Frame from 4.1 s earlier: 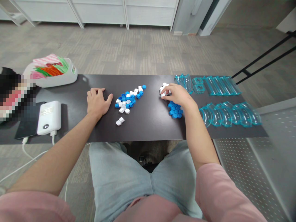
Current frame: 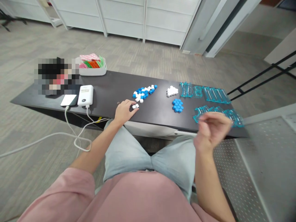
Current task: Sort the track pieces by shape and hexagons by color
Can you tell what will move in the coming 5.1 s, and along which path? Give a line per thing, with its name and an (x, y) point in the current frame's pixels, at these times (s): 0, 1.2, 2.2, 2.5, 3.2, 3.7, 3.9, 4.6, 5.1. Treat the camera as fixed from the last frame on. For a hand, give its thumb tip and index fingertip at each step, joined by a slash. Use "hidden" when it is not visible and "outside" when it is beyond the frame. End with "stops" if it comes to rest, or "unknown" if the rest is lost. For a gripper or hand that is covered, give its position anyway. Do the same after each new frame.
white hexagon tile: (134, 107) (134, 105) (159, 96) (160, 90) (162, 88) (165, 87) (166, 88) (168, 88) (169, 88)
white hexagon tile: (137, 105) (144, 107) (148, 106) stops
left hand: (137, 108)/(136, 106) (134, 107)/(134, 104) (158, 97)/(159, 98) (159, 92)/(159, 90) (162, 85)/(162, 85) (165, 86)/(165, 87) (165, 86)/(164, 88) (168, 88)/(166, 89) (169, 88)/(166, 89)
right hand: (182, 117)/(180, 112) (143, 109)/(142, 106) (169, 118)/(169, 118) (170, 119)/(170, 119) stops

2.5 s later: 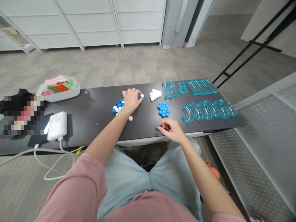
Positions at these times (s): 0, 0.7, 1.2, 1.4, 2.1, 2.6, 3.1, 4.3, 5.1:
white hexagon tile: (142, 96) (145, 92) (148, 91) (149, 91) stops
white hexagon tile: (131, 118) (131, 118) (131, 118) (131, 118) (131, 118) (131, 118) (131, 118) (151, 86) (152, 89)
left hand: (142, 99)/(142, 96) (144, 89)/(144, 90) (148, 90)/(148, 91) (148, 90)/(147, 92) (150, 91)/(149, 93) (151, 91)/(150, 92) (137, 77)/(135, 81) (108, 84)/(112, 88) (108, 84)/(112, 89)
right hand: (157, 127)/(158, 127) (158, 128)/(158, 129) (157, 129)/(157, 130) (157, 129)/(158, 129) (158, 129)/(158, 130) (158, 129)/(158, 130) (158, 128)/(158, 129) (149, 88)/(153, 87) (148, 89)/(151, 89)

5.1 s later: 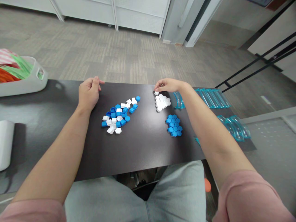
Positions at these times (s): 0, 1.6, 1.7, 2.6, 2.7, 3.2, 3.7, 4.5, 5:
cluster of blue hexagon tiles: (174, 125) (174, 125) (171, 124) (179, 121) (179, 121) (184, 122) stops
blue hexagon tile: hidden (127, 118) (127, 118) (127, 118) (127, 118) (127, 118) (128, 117) (132, 119) (146, 127)
right hand: (152, 93)/(155, 92) (165, 140)/(171, 120) (160, 135)/(168, 115) (166, 125)/(175, 110) (166, 125)/(176, 110) (159, 134)/(165, 114) (128, 130)/(123, 118) (130, 122)/(129, 121) (147, 128)/(139, 124)

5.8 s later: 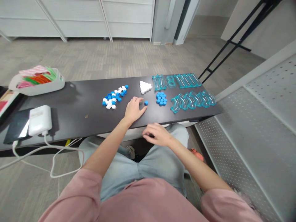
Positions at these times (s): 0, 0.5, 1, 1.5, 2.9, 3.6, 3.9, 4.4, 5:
blue hexagon tile: (146, 102) (152, 100) (153, 99) (153, 99) (153, 98) (155, 99) stops
left hand: (144, 107)/(143, 100) (152, 103)/(152, 98) (154, 102)/(155, 98) (154, 101)/(155, 97) (150, 101)/(151, 97) (152, 102)/(153, 99) (152, 101)/(152, 99) (152, 101)/(152, 98) (153, 102)/(155, 97)
right hand: (143, 136)/(143, 136) (143, 163)/(141, 158) (146, 160)/(144, 154) stops

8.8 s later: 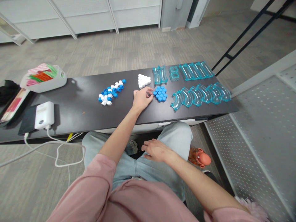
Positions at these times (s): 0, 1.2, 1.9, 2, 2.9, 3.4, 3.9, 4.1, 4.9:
white hexagon tile: (109, 103) (109, 103) (109, 103) (109, 103) (127, 99) (142, 91) (144, 89) (143, 88) (139, 90)
left hand: (151, 96)/(153, 91) (152, 96)/(154, 94) (115, 81)/(114, 78) (91, 84)/(88, 81) (93, 93)/(90, 89) stops
right hand: (143, 157)/(143, 152) (143, 157)/(143, 152) (142, 153)/(142, 155) (138, 151)/(138, 154) (129, 101)/(128, 100) (140, 100)/(141, 92) (140, 100)/(145, 90) (139, 99)/(144, 88) (138, 100)/(140, 91)

